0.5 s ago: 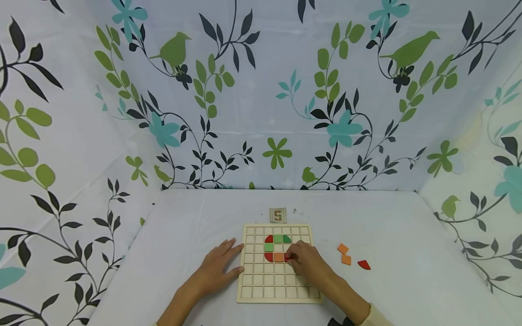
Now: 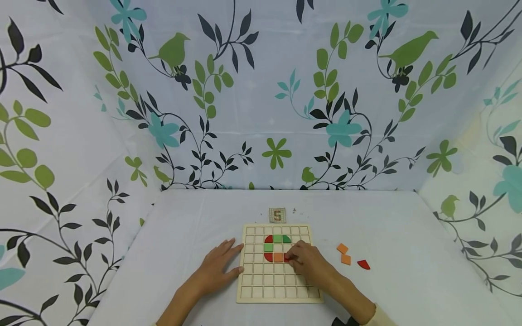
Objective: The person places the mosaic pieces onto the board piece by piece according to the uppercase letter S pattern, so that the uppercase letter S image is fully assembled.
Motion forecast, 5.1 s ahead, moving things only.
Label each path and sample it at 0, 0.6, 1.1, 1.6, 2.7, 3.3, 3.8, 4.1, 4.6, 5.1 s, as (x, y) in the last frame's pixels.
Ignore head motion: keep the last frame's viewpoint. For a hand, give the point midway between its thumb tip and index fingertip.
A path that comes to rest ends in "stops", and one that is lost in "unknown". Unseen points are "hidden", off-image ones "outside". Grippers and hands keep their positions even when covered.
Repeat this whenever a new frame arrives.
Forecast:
orange square tile: (346, 259) (346, 259) (345, 259) (342, 259) (313, 263) (291, 269) stops
right hand: (283, 259) (332, 252) (338, 258) (334, 259) (305, 261) (285, 272) (286, 272) (285, 273) (302, 270) (328, 282)

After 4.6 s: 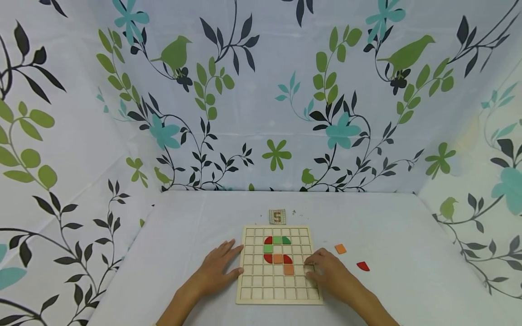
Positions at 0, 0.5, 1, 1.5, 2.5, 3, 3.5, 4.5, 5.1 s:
red quarter-circle tile: (336, 281) (335, 281) (334, 279) (333, 282) (312, 271) (291, 276) stops
right hand: (301, 271) (327, 282) (326, 280) (324, 283) (305, 274) (285, 280) (285, 282) (284, 282) (312, 251)

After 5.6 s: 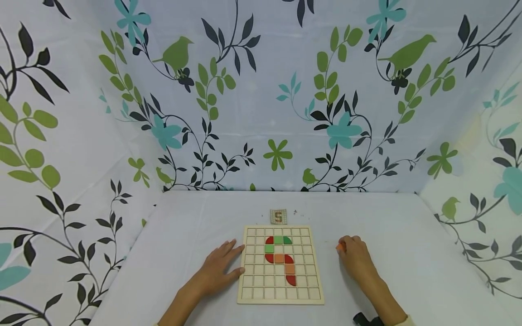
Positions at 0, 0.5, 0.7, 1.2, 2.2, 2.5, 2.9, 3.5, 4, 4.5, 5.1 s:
right hand: (334, 247) (301, 263) (287, 281) (285, 282) (278, 283) (281, 280) (283, 281) (284, 282) (283, 281) (323, 245) (336, 249)

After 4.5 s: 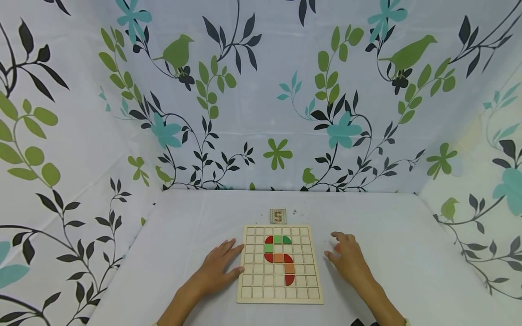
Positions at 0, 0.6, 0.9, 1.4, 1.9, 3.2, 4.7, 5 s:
orange square tile: (337, 247) (340, 247) (338, 248) (328, 249) (303, 258) (279, 280) stops
right hand: (322, 244) (336, 248) (332, 248) (324, 249) (296, 257) (275, 282) (349, 269) (346, 268)

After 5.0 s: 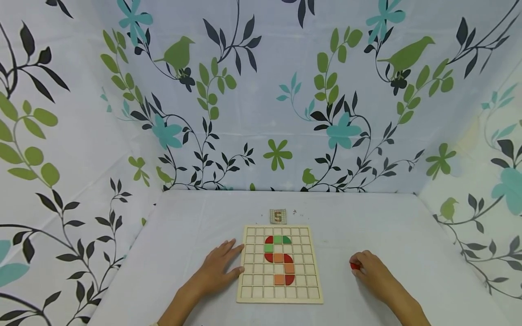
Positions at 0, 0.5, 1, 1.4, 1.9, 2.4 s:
red quarter-circle tile: (355, 265) (331, 257) (295, 260) (273, 271) (271, 277) (271, 278)
right hand: (346, 268) (323, 260) (288, 261) (266, 273) (264, 280) (264, 283)

